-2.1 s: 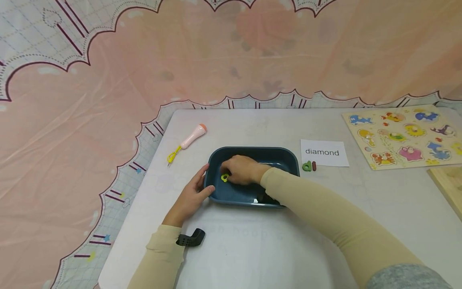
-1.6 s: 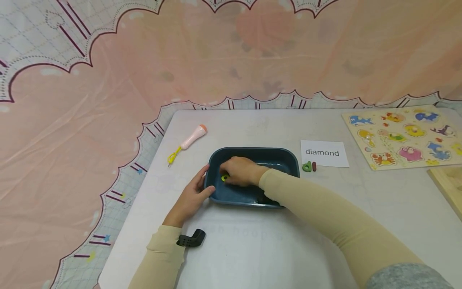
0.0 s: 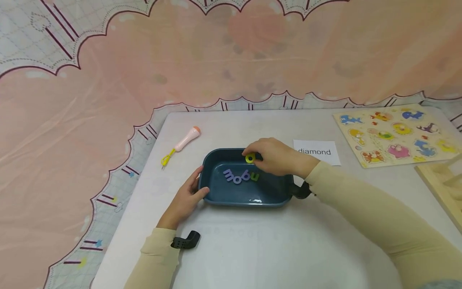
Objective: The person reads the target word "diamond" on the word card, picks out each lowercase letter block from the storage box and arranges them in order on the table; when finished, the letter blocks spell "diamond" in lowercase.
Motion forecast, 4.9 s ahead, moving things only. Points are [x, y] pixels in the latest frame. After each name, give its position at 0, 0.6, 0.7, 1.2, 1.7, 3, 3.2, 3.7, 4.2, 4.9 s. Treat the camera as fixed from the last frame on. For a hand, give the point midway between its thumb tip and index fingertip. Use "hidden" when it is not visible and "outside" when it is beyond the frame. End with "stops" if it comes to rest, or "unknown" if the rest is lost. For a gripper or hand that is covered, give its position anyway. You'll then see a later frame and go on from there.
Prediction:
yellow letter a: [250, 158] [280, 155] [284, 154] [307, 155] [315, 159] [313, 165] stops
right hand: [244, 159] [275, 155] [279, 155] [301, 155] [309, 158] [308, 164] [308, 165] [308, 163] [305, 154] [265, 161]

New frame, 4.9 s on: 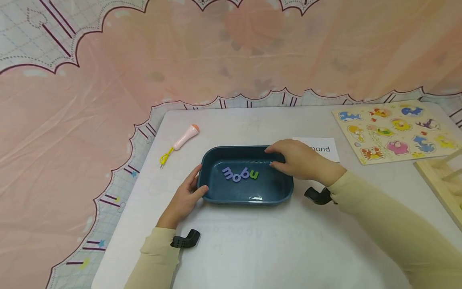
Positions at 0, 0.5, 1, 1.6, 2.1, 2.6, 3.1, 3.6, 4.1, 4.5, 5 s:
purple letter m: [227, 173] [227, 173] [227, 173] [226, 172] [227, 172] [228, 178] [228, 182] [227, 185] [227, 184] [226, 181] [239, 178]
right hand: [264, 158] [240, 170] [230, 176] [223, 181] [223, 183] [225, 182] [224, 184] [222, 187] [223, 184] [224, 180] [237, 178]

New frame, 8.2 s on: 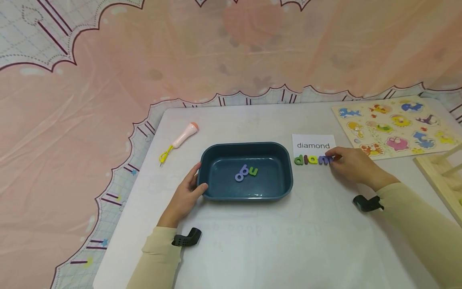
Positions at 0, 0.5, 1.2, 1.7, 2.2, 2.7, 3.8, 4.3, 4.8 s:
right hand: [323, 159] [321, 159] [318, 160] [317, 160] [317, 159] [317, 159] [305, 150] [270, 158] [248, 170]

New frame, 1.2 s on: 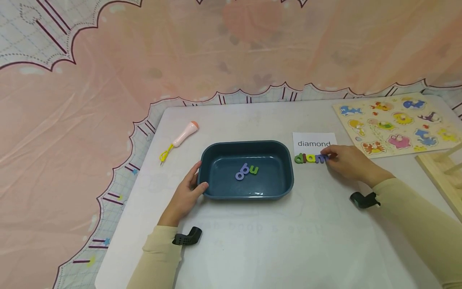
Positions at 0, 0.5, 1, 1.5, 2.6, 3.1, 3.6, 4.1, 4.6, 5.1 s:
right hand: [319, 158] [318, 158] [318, 158] [318, 157] [306, 149] [271, 156] [248, 169] [238, 179] stops

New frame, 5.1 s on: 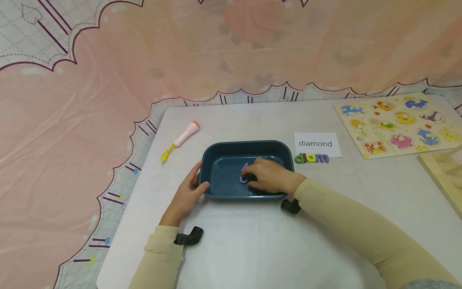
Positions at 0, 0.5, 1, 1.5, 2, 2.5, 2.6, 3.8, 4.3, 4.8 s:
purple letter o: [243, 179] [246, 182] [247, 183] [249, 176] [272, 164] [302, 158] [307, 157] [333, 158] stops
right hand: [240, 181] [241, 181] [241, 183] [242, 176] [267, 163] [298, 158] [302, 158] [326, 158] [326, 158] [327, 150]

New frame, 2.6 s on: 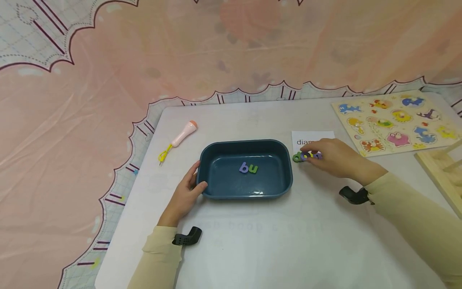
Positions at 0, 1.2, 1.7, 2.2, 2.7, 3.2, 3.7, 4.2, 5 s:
purple letter o: [304, 156] [331, 156] stops
right hand: [299, 156] [324, 157] [323, 157] [324, 149] [299, 146] [265, 159] [251, 166] [249, 166] [250, 169]

